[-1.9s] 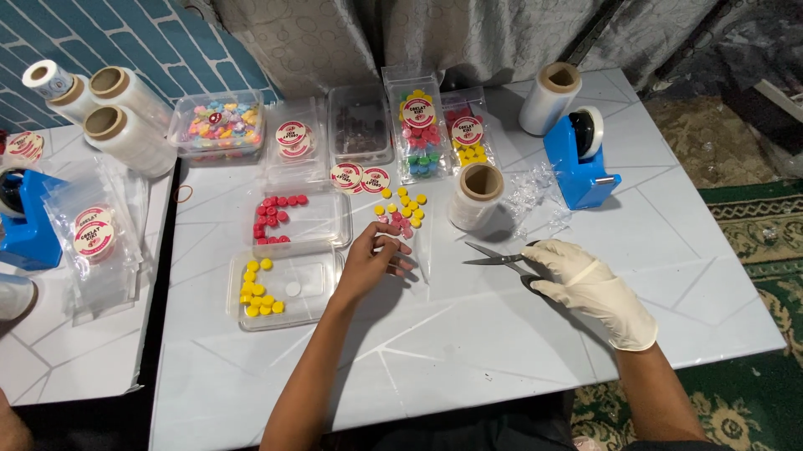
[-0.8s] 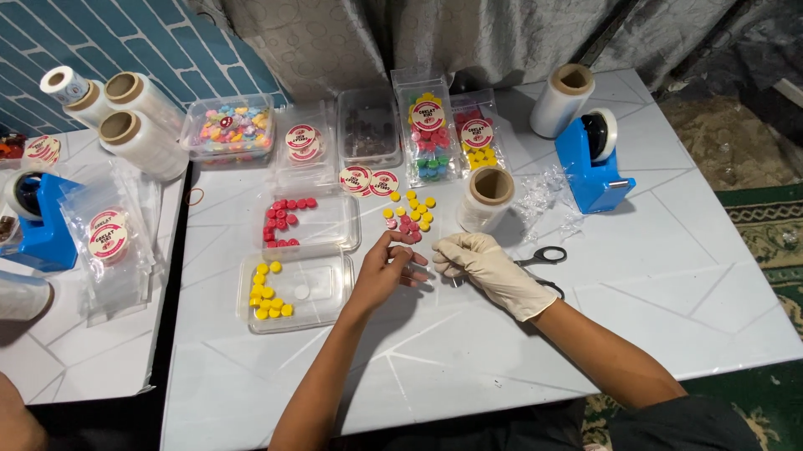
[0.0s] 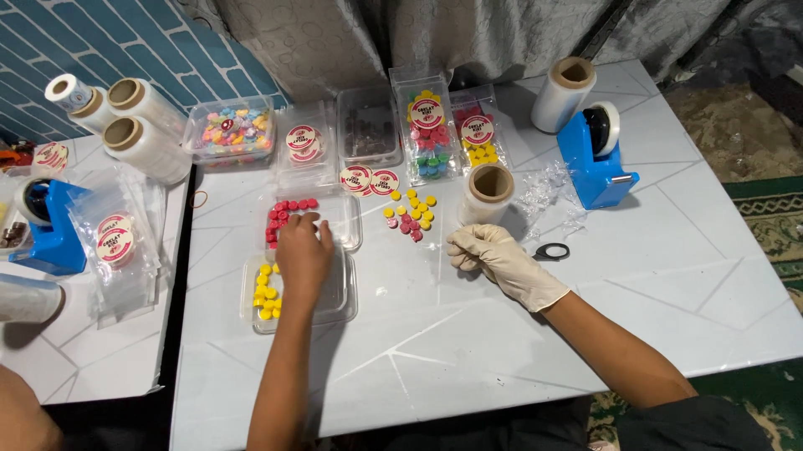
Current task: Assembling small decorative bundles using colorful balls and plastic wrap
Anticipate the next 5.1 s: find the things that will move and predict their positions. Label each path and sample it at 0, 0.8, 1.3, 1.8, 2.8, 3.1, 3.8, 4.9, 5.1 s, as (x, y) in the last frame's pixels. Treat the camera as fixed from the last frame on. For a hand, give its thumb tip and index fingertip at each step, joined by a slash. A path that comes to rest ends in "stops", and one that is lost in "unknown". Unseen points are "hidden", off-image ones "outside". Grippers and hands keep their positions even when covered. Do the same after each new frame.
small red ball: hidden (322, 202) (382, 243) (434, 268) (425, 273) (431, 273) (432, 271) stops
piece of clear plastic wrap: (449, 257) (447, 257) (439, 271) (447, 274) (441, 273) stops
left hand: (322, 225)/(317, 219) (319, 209)/(324, 196) (385, 250)/(388, 235) (433, 273)/(431, 262) (428, 278)/(425, 265) (431, 278)/(434, 265) (439, 282)/(428, 264) (429, 270)/(430, 263) (432, 279)/(437, 271)
right hand: (453, 235)/(451, 244) (453, 239)/(452, 248) (442, 253)/(439, 265) (439, 250)/(433, 263) (440, 255)/(434, 265) (439, 258)/(431, 266) (433, 271)/(430, 265) (435, 273)/(435, 243) (436, 272)/(438, 237)

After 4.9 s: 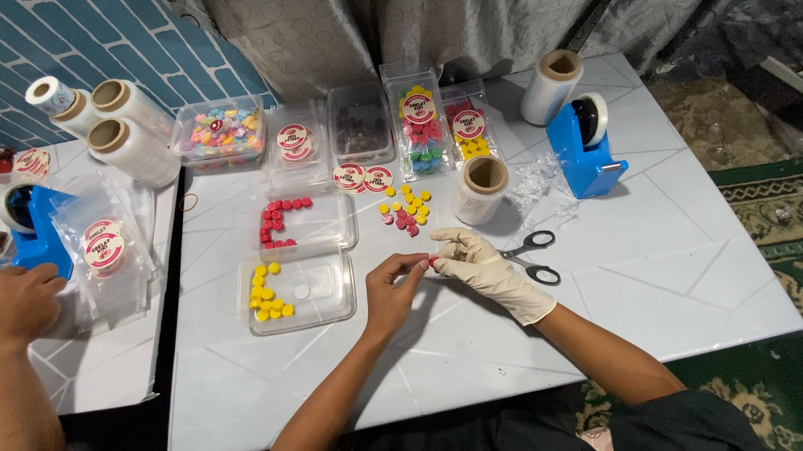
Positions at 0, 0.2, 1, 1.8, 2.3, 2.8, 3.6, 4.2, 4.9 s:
left hand: (428, 262)/(429, 256) (431, 270)/(436, 263) (437, 269)/(430, 254) (427, 263)/(428, 260) (431, 270)/(403, 246) (429, 266)/(427, 253) (426, 264)/(428, 261) (422, 267)/(423, 252) (427, 264)/(409, 248)
right hand: (434, 265)/(432, 236) (434, 265)/(435, 230) (435, 255)/(441, 227) (431, 256)/(434, 232) (435, 245)/(443, 228) (428, 257)/(437, 233) (429, 258)/(434, 235) (433, 257)/(439, 235) (433, 252)/(445, 225)

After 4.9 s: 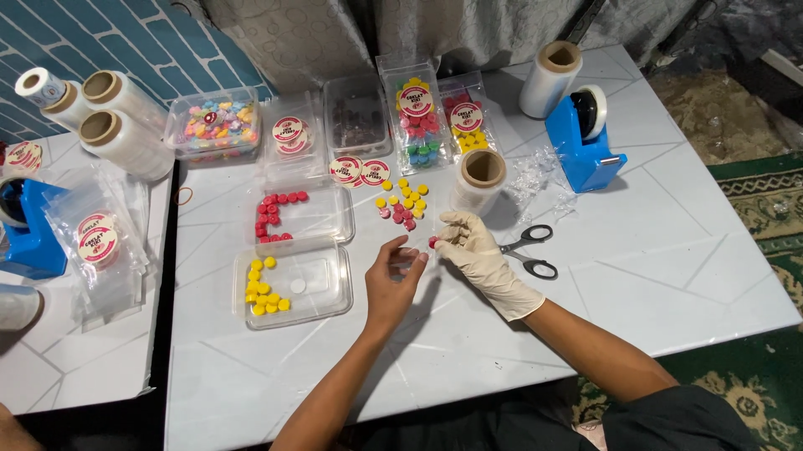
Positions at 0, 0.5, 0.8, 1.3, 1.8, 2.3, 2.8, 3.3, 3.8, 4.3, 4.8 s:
small red ball: (433, 242) (428, 249) (430, 249) (429, 251) (426, 246) (422, 250) (431, 247) (429, 253) (425, 266) (425, 269) (425, 272)
piece of clear plastic wrap: (428, 247) (425, 249) (430, 249) (430, 253) (426, 253) (421, 262) (425, 262) (424, 261) (422, 268) stops
left hand: (425, 257)/(408, 241) (424, 259)/(424, 249) (422, 259)/(426, 251) (430, 267)/(430, 258) (428, 260)/(424, 249) (412, 256)/(416, 248) (404, 262)/(406, 237) (422, 265)/(420, 259) (416, 267)/(416, 287) (421, 274)/(419, 288) (417, 276)/(414, 292)
right hand: (431, 245)/(444, 217) (427, 254)/(437, 223) (429, 250)/(437, 223) (432, 255)/(438, 221) (430, 262)/(440, 214) (437, 260)/(444, 215) (434, 255)/(440, 216) (429, 263)/(438, 217) (429, 276)/(433, 219) (432, 272)/(426, 237) (436, 277)/(426, 231)

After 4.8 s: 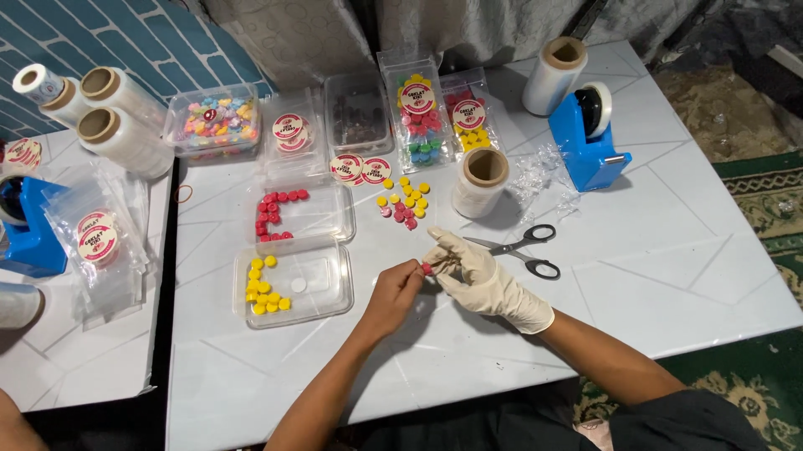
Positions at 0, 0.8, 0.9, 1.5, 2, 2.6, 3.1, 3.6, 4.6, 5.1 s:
left hand: (418, 272)/(415, 288) (425, 272)/(423, 289) (424, 273)/(424, 288) stops
right hand: (437, 273)/(428, 226) (429, 271)/(426, 264) (429, 279)/(424, 273) (433, 274)/(428, 253) (428, 271)/(427, 255) (426, 268)/(427, 264) (429, 269)/(427, 261) (429, 273)/(427, 262) (430, 275)/(422, 269) (430, 278)/(418, 266)

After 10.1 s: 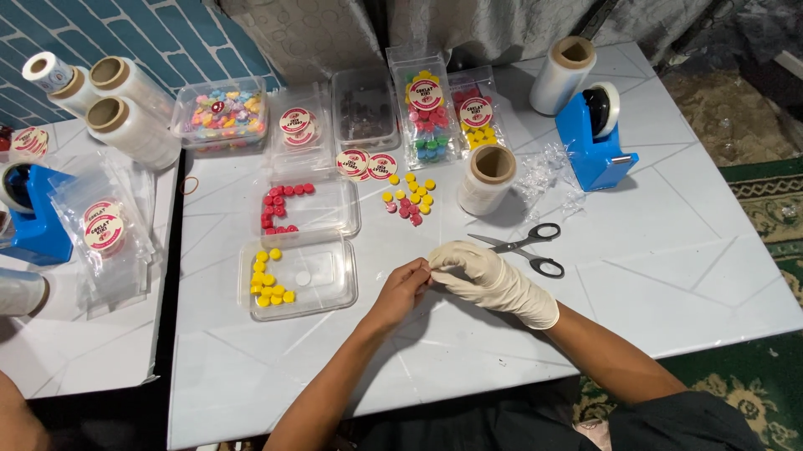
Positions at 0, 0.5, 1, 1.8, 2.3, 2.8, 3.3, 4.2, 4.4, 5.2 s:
black-handled scissors: (517, 247) (517, 247) (517, 247) (517, 247) (517, 247) (516, 246) (493, 258) (443, 265) (444, 268) (449, 259)
small red ball: (429, 266) (431, 266) (433, 262) (432, 264) (428, 263) (415, 250) (409, 243) (414, 245) (418, 245) (431, 235)
piece of clear plastic wrap: (428, 268) (428, 267) (430, 263) (429, 267) (425, 268) (418, 263) (409, 251) (412, 251) (415, 252) (410, 269)
left hand: (429, 270)/(431, 283) (424, 269)/(429, 283) (426, 267)/(431, 281) (425, 270)/(429, 282) (424, 266)/(428, 280) (411, 256)/(420, 267) (403, 246)/(415, 257) (409, 249)/(419, 258) (411, 250)/(422, 262) (404, 249)/(414, 264)
right hand: (432, 275)/(429, 264) (432, 275)/(428, 246) (433, 272)/(430, 242) (433, 272)/(429, 243) (436, 269)/(433, 234) (541, 261)/(537, 236) (516, 270)/(508, 252) (448, 301)/(451, 252) (450, 294)/(453, 260) (449, 264)/(458, 269)

